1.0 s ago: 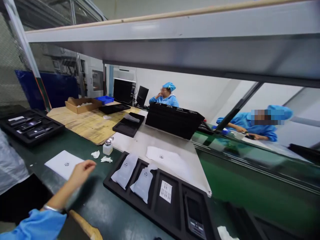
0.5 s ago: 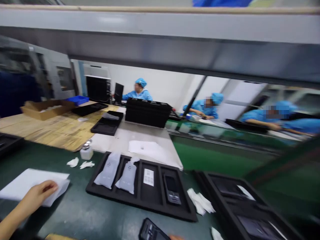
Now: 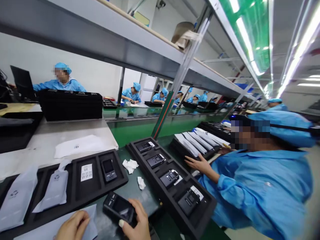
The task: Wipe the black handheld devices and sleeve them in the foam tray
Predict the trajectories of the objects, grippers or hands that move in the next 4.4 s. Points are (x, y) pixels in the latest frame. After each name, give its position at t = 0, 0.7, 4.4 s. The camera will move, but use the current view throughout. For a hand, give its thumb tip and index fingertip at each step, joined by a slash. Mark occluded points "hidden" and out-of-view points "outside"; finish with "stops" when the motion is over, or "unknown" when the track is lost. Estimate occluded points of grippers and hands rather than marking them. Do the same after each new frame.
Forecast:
black handheld device: (119, 208) (124, 213) hidden
translucent plastic sleeve: (54, 228) (64, 235) (87, 175)
black handheld device: (109, 168) (109, 168) (118, 176)
left hand: (92, 216)/(89, 224) (99, 215)/(99, 222) (113, 190)/(113, 159)
right hand: (123, 222)/(128, 201) (130, 227)/(132, 204) (129, 201)/(127, 194)

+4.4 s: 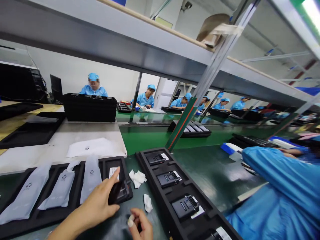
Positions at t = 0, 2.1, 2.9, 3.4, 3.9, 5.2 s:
black handheld device: (119, 189) (89, 236) (92, 239) outside outside hidden
left hand: (113, 203)/(117, 168) outside outside outside outside/(44, 236) unknown
right hand: (130, 220)/(129, 210) outside/(106, 219) outside/(108, 224) outside/(88, 231) outside/(58, 237) outside/(50, 232)

